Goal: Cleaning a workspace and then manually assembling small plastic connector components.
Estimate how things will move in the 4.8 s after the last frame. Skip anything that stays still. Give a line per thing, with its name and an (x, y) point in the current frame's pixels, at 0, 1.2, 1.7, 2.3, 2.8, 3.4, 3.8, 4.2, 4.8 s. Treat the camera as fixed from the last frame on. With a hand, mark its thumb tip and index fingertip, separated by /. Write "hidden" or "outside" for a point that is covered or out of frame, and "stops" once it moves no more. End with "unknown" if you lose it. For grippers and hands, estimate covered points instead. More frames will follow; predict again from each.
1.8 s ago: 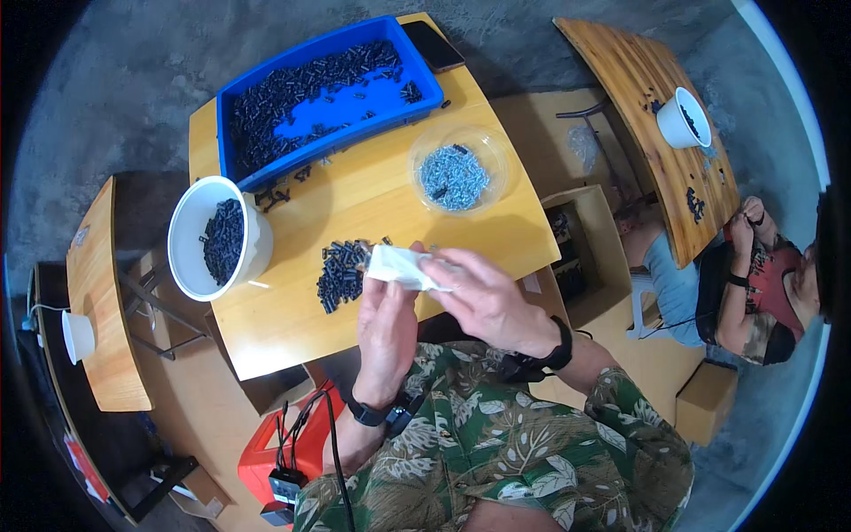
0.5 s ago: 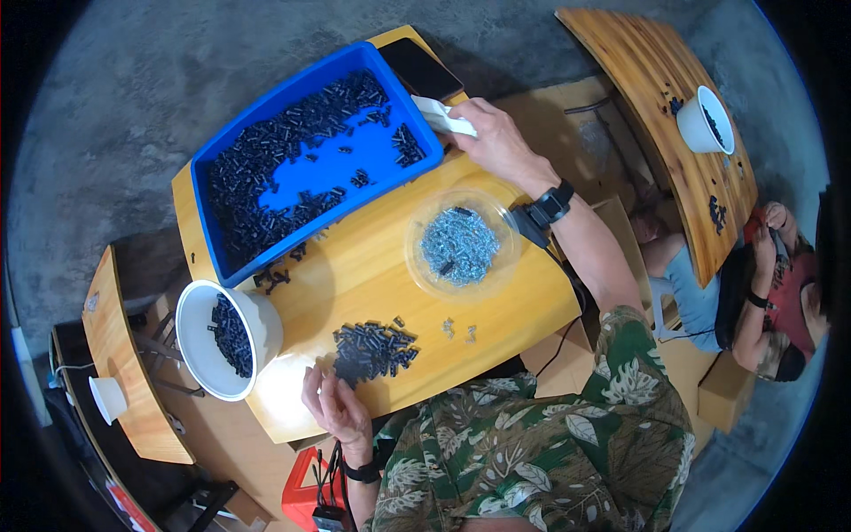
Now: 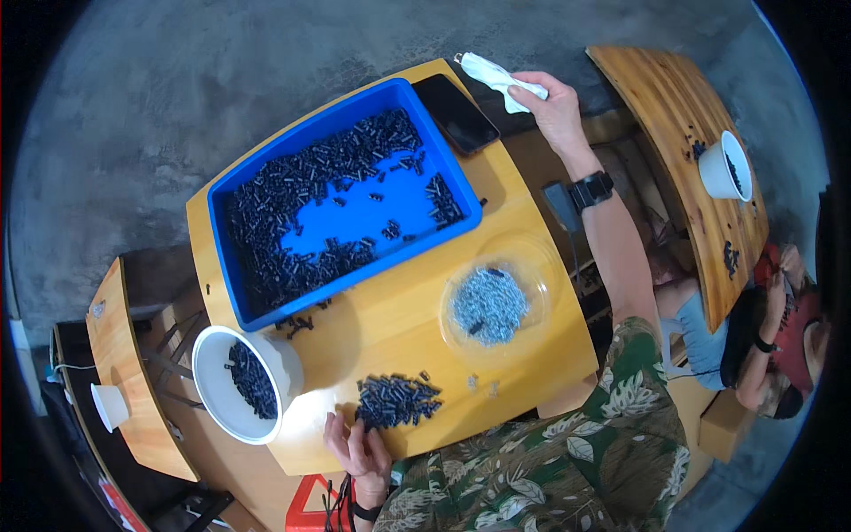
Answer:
white folded tissue: (499, 80) (415, 64) (407, 65) (404, 72) (408, 67) hidden hidden hidden hidden
left hand: (366, 434)/(360, 420) (373, 439)/(350, 425) (374, 434)/(350, 422) (375, 436)/(350, 423) (373, 437)/(353, 425) (360, 439)/(341, 420) (364, 482)/(363, 471) (364, 470)/(350, 463) (346, 465)/(340, 460)
right hand: (510, 88)/(510, 76) (465, 67)/(452, 52) (428, 86)/(420, 64) (425, 77)/(419, 68) (439, 61)/(439, 62) (581, 294)/(575, 297) (548, 412)/(550, 395) (555, 429)/(555, 414) (571, 420)/(576, 416)

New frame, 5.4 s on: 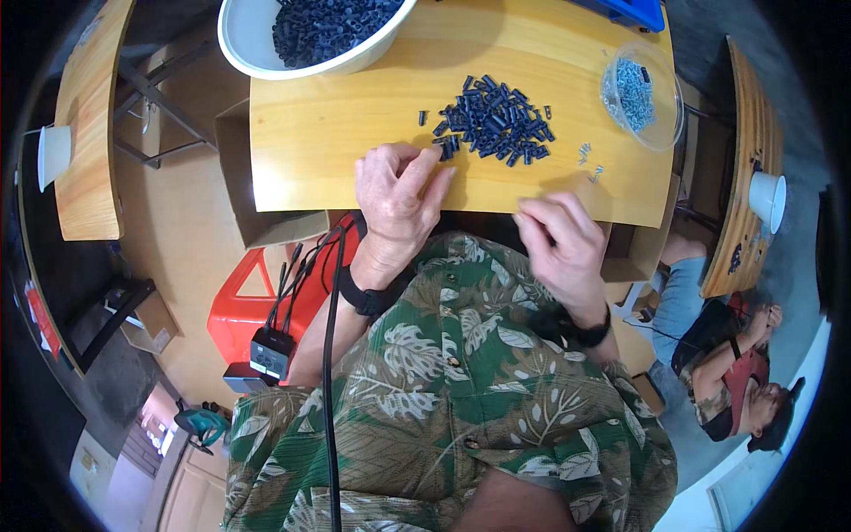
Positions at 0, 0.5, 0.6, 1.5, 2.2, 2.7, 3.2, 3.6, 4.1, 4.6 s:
black plastic connector housing: (443, 153) (411, 150) (400, 164) (463, 227) (439, 200) (466, 191) (458, 204) (457, 209) (453, 202) (450, 205)
left hand: (443, 171)/(436, 153) (407, 163)/(401, 154) (398, 175)/(392, 165) (438, 246)/(433, 229) (439, 209)/(432, 191) (435, 205)/(439, 190) (453, 214)/(453, 206) (449, 218)/(446, 207) (444, 210)/(444, 200) (443, 212)/(442, 201)
right hand: (521, 215)/(527, 205) (479, 198)/(481, 188) (477, 199)/(479, 187) (484, 217)/(464, 222) (454, 202)/(444, 204) (480, 184)/(470, 180) (468, 206)/(466, 195) (467, 212)/(468, 205) (569, 172)/(576, 166) (561, 166)/(557, 155)

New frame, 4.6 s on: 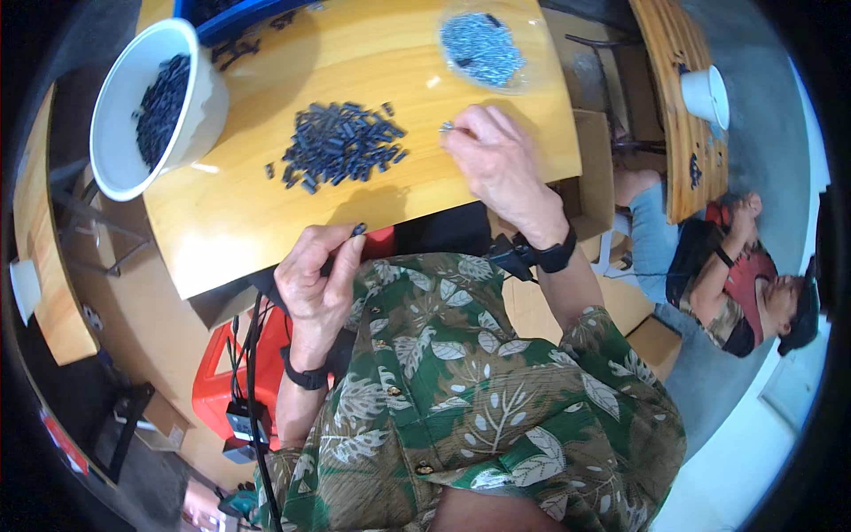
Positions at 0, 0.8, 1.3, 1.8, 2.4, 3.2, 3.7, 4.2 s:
black plastic connector housing: (359, 230) (371, 242) (370, 242) (370, 241) (374, 248) (321, 241) (322, 236) (362, 236)
small metal spring: hidden (409, 203) (384, 232) (375, 239) hidden hidden hidden hidden
small black plastic insert: (270, 170) (270, 170) (270, 170) (270, 170) (270, 170) (270, 170) (314, 185) (375, 208)
left hand: (354, 239)/(350, 229) (369, 257)/(359, 243) (365, 254)/(358, 246) (364, 254)/(356, 245) (366, 259)/(359, 250) (321, 250)/(312, 244) (319, 246)/(312, 240) (361, 246)/(351, 238)
right hand: (460, 151)/(451, 142) (419, 202)/(403, 192) (394, 229)/(383, 202) (383, 233)/(375, 200) (383, 237)/(369, 206) (294, 162)/(297, 157) (297, 153)/(301, 149) (397, 198)/(382, 190)

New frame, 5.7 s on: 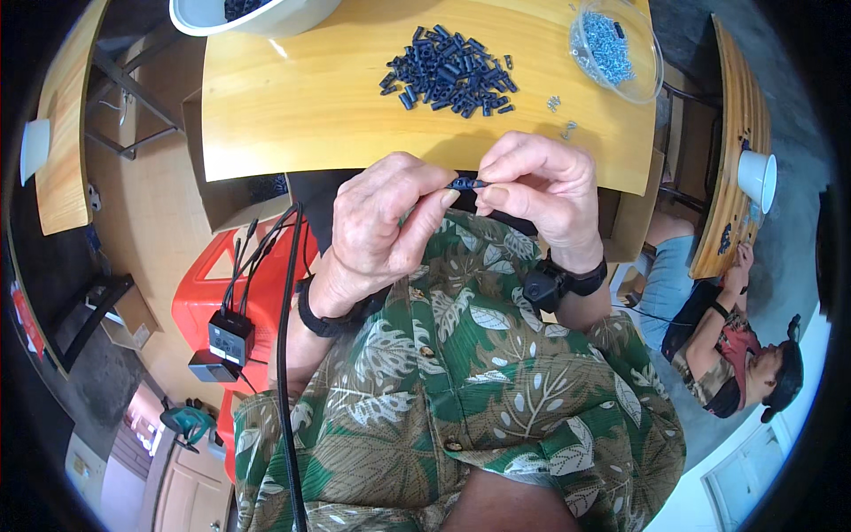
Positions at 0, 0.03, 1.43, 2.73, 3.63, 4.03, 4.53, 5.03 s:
black plastic connector housing: (461, 184) (461, 184) (471, 187) hidden (361, 128) (314, 91) stops
left hand: (451, 193)/(447, 183) (451, 194)/(448, 184) (459, 196)/(463, 176) (446, 215)/(449, 194) (360, 142)/(354, 130) (314, 102)/(307, 90) (329, 104)/(321, 79) (383, 112)/(376, 80)
right hand: (487, 192)/(488, 175) (487, 194)/(488, 176) (495, 184)/(490, 187) (461, 207)/(414, 193) (435, 185)/(438, 191) (447, 150)/(456, 151) (409, 114)/(409, 96) (407, 90)/(399, 68)

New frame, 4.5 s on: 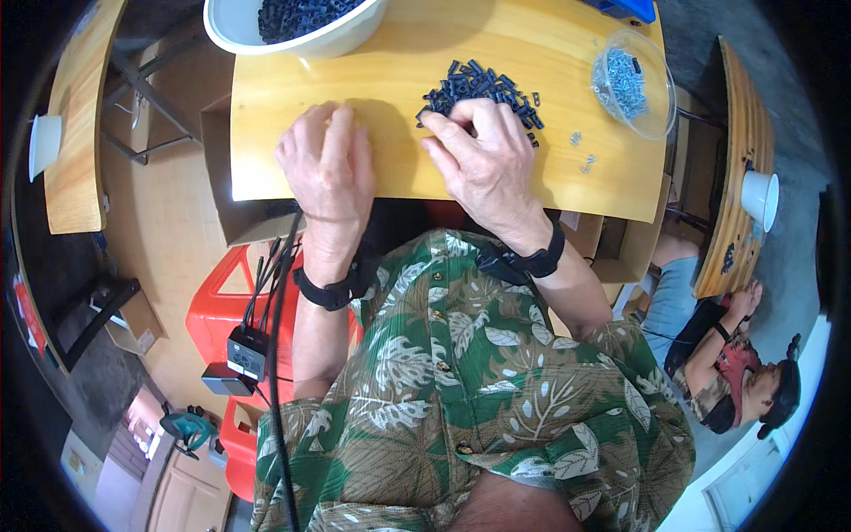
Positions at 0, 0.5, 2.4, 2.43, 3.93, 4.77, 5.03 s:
left hand: (359, 131)/(352, 105) (411, 141)/(407, 110) (415, 173)/(421, 159) (416, 174)/(422, 160) (430, 183)/(437, 168) (474, 209)/(468, 196) (487, 209)/(474, 213)
right hand: (436, 145)/(438, 128) (435, 121)/(427, 98) (534, 150)/(539, 139) (534, 149)/(539, 137) (539, 168)/(542, 163) (525, 178)/(528, 171) (498, 213)/(497, 204)

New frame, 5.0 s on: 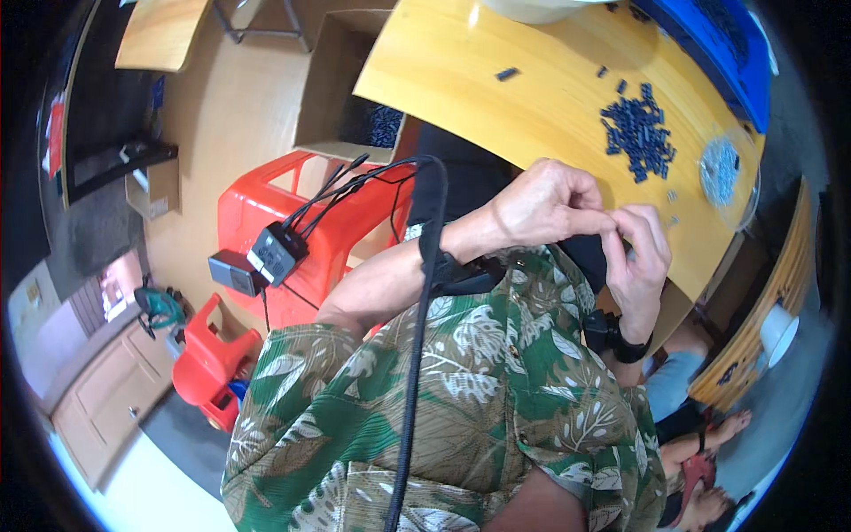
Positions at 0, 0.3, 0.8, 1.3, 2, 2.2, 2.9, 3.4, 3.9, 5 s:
black plastic connector housing: hidden hidden hidden (618, 234) (599, 240) (595, 251) (602, 249) (606, 235) (609, 222) (607, 215)
left hand: (603, 215)/(588, 214) (602, 215)/(594, 219) (611, 225)/(605, 230) (613, 228)/(613, 235) (595, 246)/(604, 236) (586, 254)/(593, 249) (592, 261)/(620, 236) (581, 227)/(595, 220) (594, 221)/(603, 214) (595, 218)/(601, 207)
right hand: (607, 224)/(614, 215) (631, 210)/(633, 203) (663, 184)/(670, 177) (616, 242)/(621, 230) (598, 260)/(616, 249) (592, 261)/(607, 236) (621, 249)/(608, 248) (593, 235)/(601, 237) (612, 232)/(618, 230) (678, 239)/(677, 229)

